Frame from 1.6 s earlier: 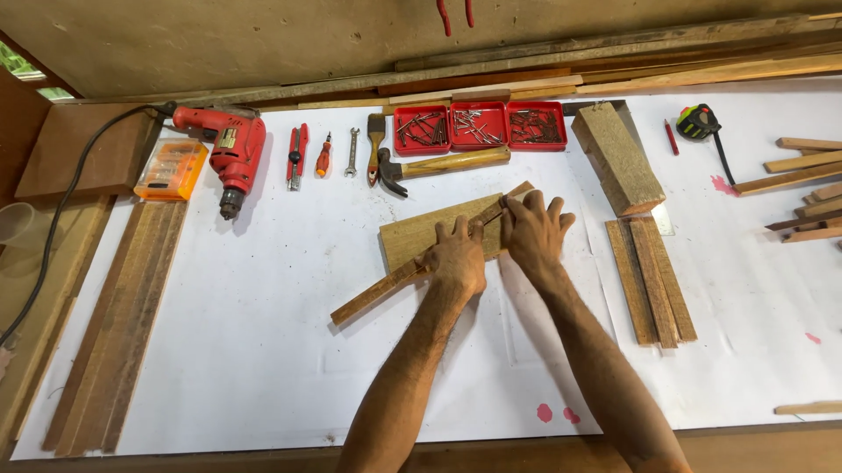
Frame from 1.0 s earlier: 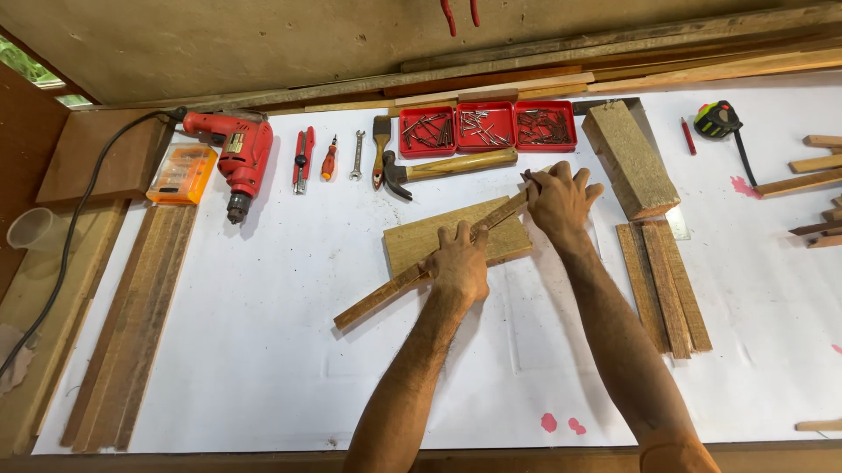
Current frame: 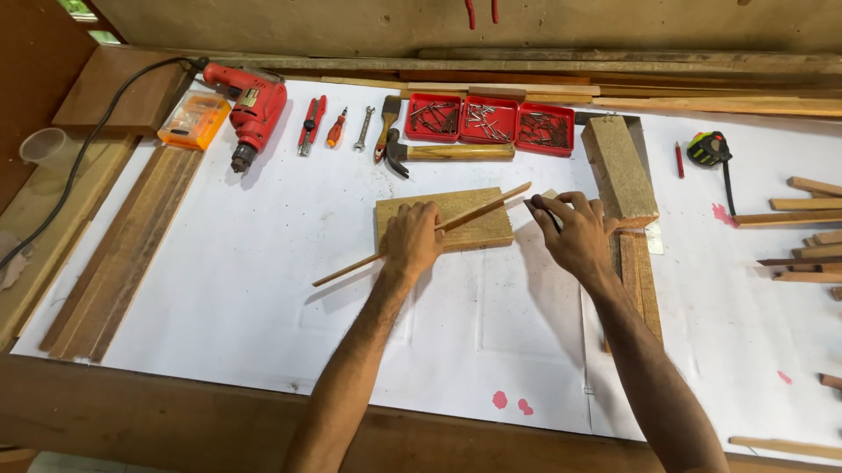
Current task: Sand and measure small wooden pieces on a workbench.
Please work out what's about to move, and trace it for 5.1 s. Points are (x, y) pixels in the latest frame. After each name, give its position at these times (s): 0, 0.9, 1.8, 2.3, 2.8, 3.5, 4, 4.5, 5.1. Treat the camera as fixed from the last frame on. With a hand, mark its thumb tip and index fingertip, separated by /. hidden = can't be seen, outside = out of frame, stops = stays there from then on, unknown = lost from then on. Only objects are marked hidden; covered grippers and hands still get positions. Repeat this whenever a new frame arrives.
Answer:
long thin wooden strip: (422, 235) (421, 232) (429, 234) (426, 234) (426, 228) (430, 226) (427, 220) (425, 217) (418, 221)
folded sandpaper: (542, 206) (514, 185) (492, 217) (445, 224) (514, 178) (446, 221) (493, 176) (500, 174) (445, 205)
left hand: (442, 234)/(436, 221) (448, 227)/(440, 221) (417, 262)/(411, 238) (406, 256)/(406, 248) (408, 250)/(409, 239) (401, 249)/(407, 234) (396, 243)/(401, 226) (398, 243)/(401, 223) (396, 238)/(395, 230)
right hand: (537, 215)/(539, 206) (501, 191)/(505, 183) (486, 227)/(487, 213) (432, 237)/(433, 225) (496, 182)/(502, 177) (437, 237)/(437, 223) (480, 190)/(482, 182) (485, 181)/(488, 177) (430, 221)/(431, 205)

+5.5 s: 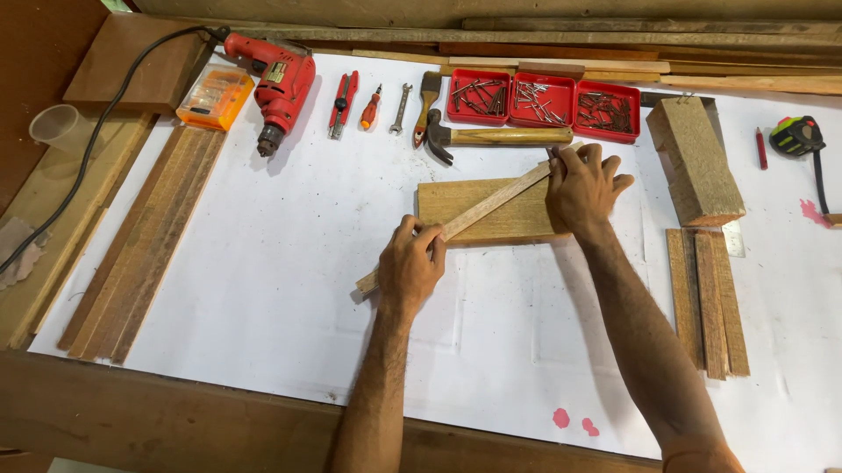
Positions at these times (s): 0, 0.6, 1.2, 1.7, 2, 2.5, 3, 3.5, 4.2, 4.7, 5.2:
long thin wooden strip: (470, 217) (474, 218) (468, 220) (382, 196) (300, 187) (204, 192) (190, 216) (191, 223) (190, 225) (186, 228) (188, 238)
folded sandpaper: (559, 158) (564, 165) (523, 179) (551, 195) stops
left hand: (440, 239)/(440, 229) (443, 240)/(440, 233) (438, 240)/(435, 230) (347, 236)/(337, 217) (246, 230)/(242, 219) (156, 251)/(135, 230) (145, 247)/(118, 235) (145, 247)/(137, 242) (153, 250)/(140, 240) (144, 238)/(135, 233) (195, 235)/(186, 225)
right hand: (550, 163)/(552, 157) (557, 172)/(560, 168) (512, 195)/(517, 189) (480, 194)/(486, 165) (349, 189)/(323, 158) (186, 172)/(150, 163) (159, 186)/(137, 179) (163, 199)/(147, 196) (157, 208)/(138, 192) (162, 210)/(132, 202) (253, 204)/(229, 191)

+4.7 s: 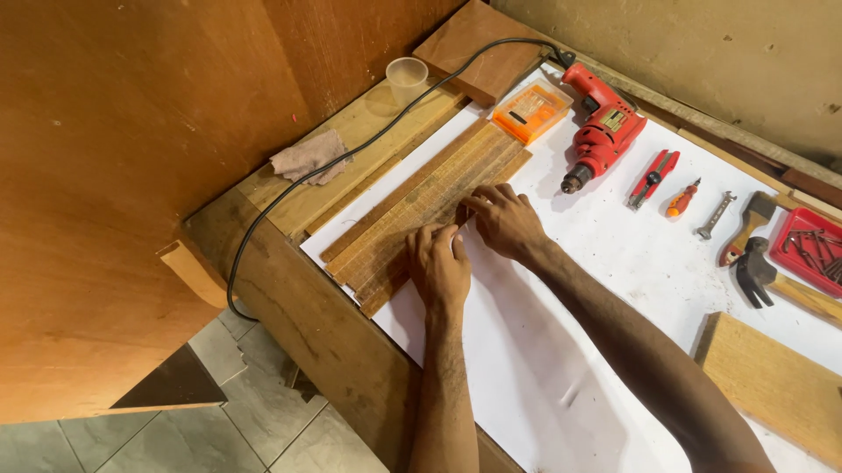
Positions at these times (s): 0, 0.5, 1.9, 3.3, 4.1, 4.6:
long thin wooden strip: (450, 229) (452, 254) stops
folded sandpaper: outside outside outside outside (835, 436) (774, 399)
short thin wooden strip: outside outside outside outside outside (789, 426)
left hand: (460, 239)/(454, 230) (520, 273)/(520, 260) outside outside outside (811, 458)/(795, 440)
right hand: (480, 221)/(464, 200) (576, 273)/(563, 248) outside outside outside (821, 465)/(822, 437)

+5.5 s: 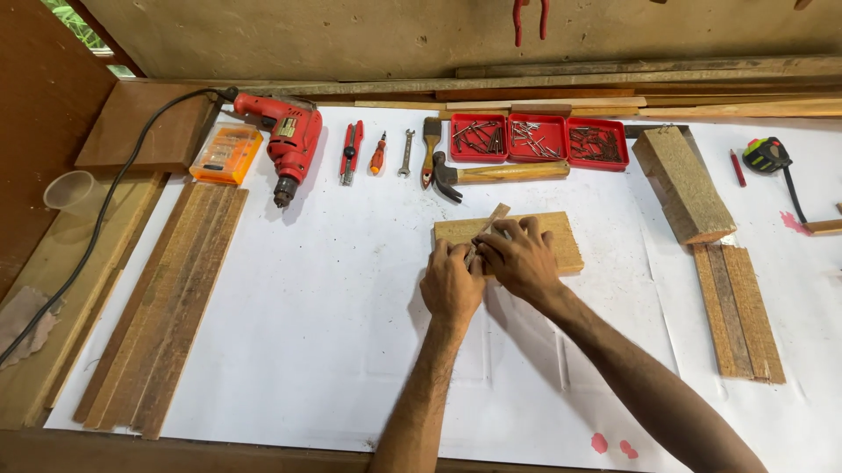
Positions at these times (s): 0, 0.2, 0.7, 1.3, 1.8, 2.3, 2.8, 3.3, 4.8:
folded sandpaper: (487, 240) (494, 219) (494, 221) (498, 203) (485, 243) (500, 201) (485, 242) (576, 250) (559, 241)
short thin wooden strip: (479, 239) (478, 243) (481, 244) (480, 242) (477, 241) (478, 240) (479, 246) (546, 267) (530, 241)
left hand: (480, 261)/(467, 252) (479, 261)/(467, 249) (482, 260)/(470, 252) (481, 260)/(470, 251) (479, 261)/(467, 249) (480, 258)/(467, 251) (479, 266)/(468, 256) (529, 271)/(531, 256) (500, 237)/(511, 235)
right hand: (480, 253)/(482, 236) (484, 227)/(487, 217) (486, 229)/(491, 220) (491, 206)/(498, 202) (482, 255)/(481, 239) (493, 204)/(499, 200) (484, 261)/(483, 242) (584, 260)/(579, 248) (560, 270)/(550, 255)

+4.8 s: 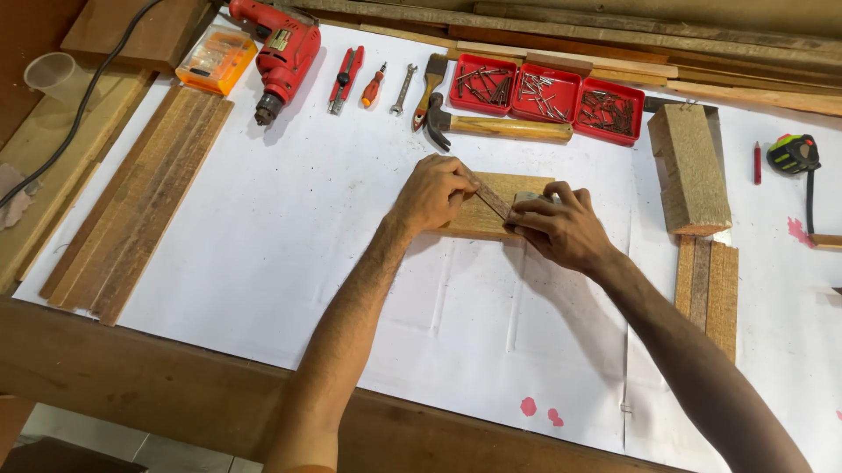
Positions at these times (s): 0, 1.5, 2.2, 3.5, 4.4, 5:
folded sandpaper: (529, 208) (486, 175) (561, 238) (551, 167) (550, 159) (534, 192)
short thin wooden strip: (491, 200) (505, 217) (508, 219) (512, 220) (516, 211) (521, 210)
left hand: (464, 191)/(475, 191) (457, 181)/(468, 176) (488, 206)/(476, 190) (515, 235)/(509, 177) (515, 234)/(510, 180) (510, 230)/(509, 181)
right hand: (518, 236)/(511, 219) (489, 213)/(473, 194) (558, 268)/(545, 254) (536, 184)/(545, 174) (535, 171)/(544, 164) (524, 205)/(530, 196)

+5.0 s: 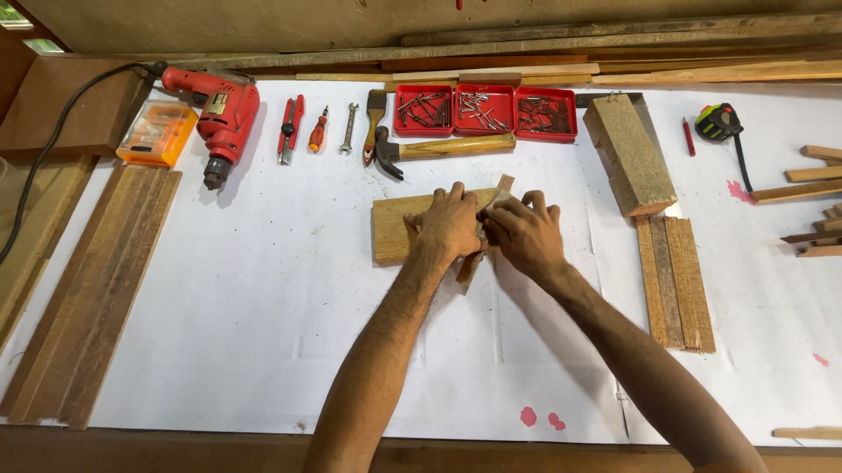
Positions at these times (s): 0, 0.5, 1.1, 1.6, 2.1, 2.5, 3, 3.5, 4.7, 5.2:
folded sandpaper: (493, 210) (502, 175) (502, 213) (504, 175) (501, 197) (525, 232) (544, 236) (528, 233) (456, 197) (426, 186)
short thin wooden strip: (485, 229) (483, 231) (486, 229) (480, 232) (480, 235) (489, 220) (478, 228) (472, 204) (415, 216) (412, 218)
left hand: (479, 250)/(468, 204) (484, 253)/(469, 200) (482, 250)/(473, 200) (481, 255)/(475, 197) (485, 255)/(476, 205) (485, 257)/(476, 234) (461, 242)/(458, 230) (461, 227)/(458, 227) (408, 237)/(401, 233) (405, 242)/(404, 237)
right hand: (487, 224)/(491, 214) (494, 184)/(499, 177) (495, 229)/(499, 215) (495, 185)/(501, 178) (495, 217)/(499, 206) (521, 236)/(524, 228) (543, 239)/(543, 229) (525, 227)/(519, 220) (450, 196)/(456, 186) (417, 198)/(424, 189)

